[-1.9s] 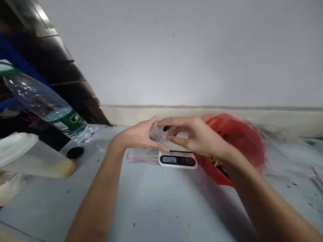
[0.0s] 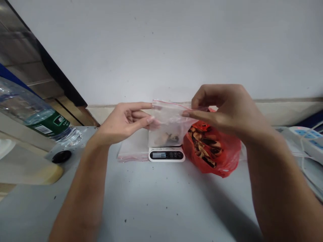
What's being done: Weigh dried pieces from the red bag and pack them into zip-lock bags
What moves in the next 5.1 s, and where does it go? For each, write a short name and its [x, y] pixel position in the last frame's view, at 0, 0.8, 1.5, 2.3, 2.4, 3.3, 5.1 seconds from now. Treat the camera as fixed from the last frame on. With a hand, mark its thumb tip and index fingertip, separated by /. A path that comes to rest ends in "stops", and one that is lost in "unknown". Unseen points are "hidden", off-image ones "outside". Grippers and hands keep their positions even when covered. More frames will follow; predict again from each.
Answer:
clear zip-lock bag: [169, 124] [168, 133] [165, 129] [317, 101] [297, 109] [278, 131] hidden
handful of dried brown pieces: [167, 138] [166, 144] [163, 139] [255, 106] [275, 102] hidden hidden
handful of dried brown pieces: hidden hidden hidden hidden hidden [198, 142] [197, 131]
left hand: [159, 118]/[160, 111] [167, 116]/[162, 125] [150, 116]/[148, 123] [249, 114]/[254, 118] [235, 130]/[233, 137] [186, 138]/[179, 144] [161, 141]/[160, 136]
right hand: [179, 112]/[196, 114] [159, 117]/[170, 127] [185, 118]/[193, 123] [297, 101]/[267, 97] [298, 115]/[272, 100] [201, 152]/[190, 136] [207, 139]/[192, 133]

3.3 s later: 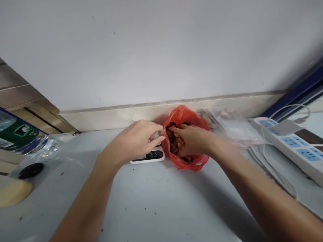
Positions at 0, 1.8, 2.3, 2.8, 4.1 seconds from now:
handful of dried brown pieces: [177, 140] [167, 131] [139, 138] stops
left hand: [160, 138]/[153, 145] [136, 143]/[138, 139] [122, 141]/[126, 136] [124, 144]/[126, 141] [132, 138]/[133, 140]
right hand: [180, 150]/[170, 135] [178, 137]/[166, 132] [151, 141]/[137, 142] [150, 134]/[139, 129] [150, 127]/[154, 128]

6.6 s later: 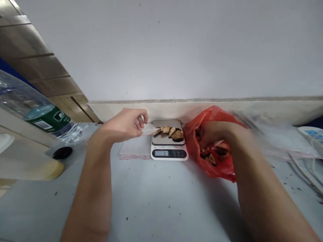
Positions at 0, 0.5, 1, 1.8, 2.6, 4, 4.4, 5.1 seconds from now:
clear zip-lock bag: [146, 130] [146, 133] [147, 129] [145, 123] [148, 132] [152, 131] [141, 128] [143, 134]
handful of dried brown pieces: [169, 133] [169, 133] [169, 133] [169, 133] [167, 130] [163, 123] [134, 141] [130, 147]
dried tan strip: hidden [172, 131] [169, 134] [163, 139] [163, 139] [163, 139] [163, 139] [160, 122]
left hand: [141, 133]/[144, 127] [141, 136]/[143, 129] [142, 131]/[142, 125] [153, 138]/[151, 117] [154, 147]/[151, 129] [168, 143]/[162, 127] [157, 136]/[152, 118] [157, 146]/[152, 130]
right hand: [205, 147]/[209, 148] [179, 135]/[184, 139] [155, 131]/[148, 131] [164, 119]/[167, 114] [170, 136]/[164, 129] [162, 124]/[153, 127] [160, 111]/[154, 108] [168, 123]/[156, 126]

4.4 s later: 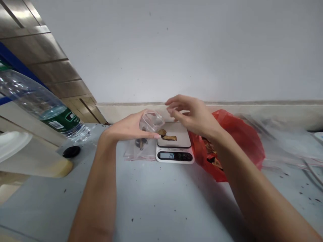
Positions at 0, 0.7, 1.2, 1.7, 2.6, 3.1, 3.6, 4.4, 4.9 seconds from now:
clear zip-lock bag: [147, 129] [149, 136] [157, 133] [179, 132] [178, 134] [177, 132] [213, 132] [297, 128] [297, 128]
handful of dried brown pieces: [141, 143] [136, 148] [154, 148] [180, 142] [177, 144] [175, 143] [201, 139] [278, 114] [278, 114]
dried tan strip: [170, 138] [167, 124] hidden hidden hidden hidden hidden hidden hidden
left hand: [164, 137]/[158, 120] [163, 148]/[158, 131] [166, 137]/[168, 111] [169, 116]/[164, 117] [167, 117]/[161, 122] [160, 116]/[157, 120] [211, 112]/[214, 121] [210, 140]/[207, 143] [195, 140]/[195, 146]
right hand: [167, 113]/[161, 110] [174, 125]/[162, 128] [175, 124]/[167, 124] [181, 116]/[195, 118] [178, 118]/[183, 125] [196, 118]/[205, 122] [200, 132]/[202, 134] [256, 133]/[237, 131] [210, 161]/[198, 138]

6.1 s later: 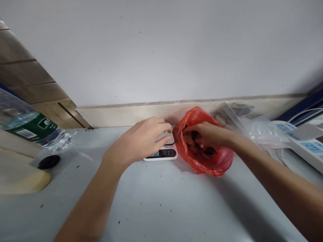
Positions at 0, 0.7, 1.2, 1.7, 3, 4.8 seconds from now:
clear zip-lock bag: hidden hidden hidden hidden [126, 152] [127, 136]
handful of dried tan and dark pieces: [194, 138] [202, 134] [156, 130] hidden [157, 135] [157, 135]
left hand: [167, 135]/[169, 141] [156, 140]/[158, 137] [137, 138]/[138, 130] [137, 143]/[140, 132] [135, 142]/[137, 131] [127, 130]/[129, 125]
right hand: [199, 138]/[184, 143] [202, 125]/[190, 122] [161, 134]/[145, 130] unknown

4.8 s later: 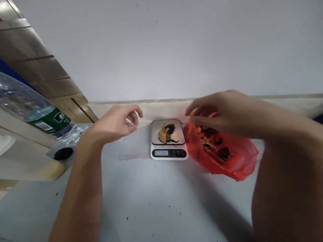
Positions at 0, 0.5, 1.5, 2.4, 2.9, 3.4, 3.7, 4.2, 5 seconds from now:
clear zip-lock bag: [137, 133] [158, 123] [140, 137] [145, 140] [148, 138] [148, 135] [147, 134] [149, 128] [166, 123]
handful of dried tan and dark pieces: [169, 134] [169, 134] [166, 131] [169, 127] [163, 122] [165, 124] [161, 124] [150, 136] [165, 132]
left hand: [137, 127]/[139, 122] [159, 131]/[157, 99] [148, 148]/[145, 130] [156, 151]/[151, 132] [168, 143]/[159, 123] [168, 140]/[160, 128] [167, 139]/[166, 125] [163, 121]/[161, 112] [163, 111]/[148, 110]

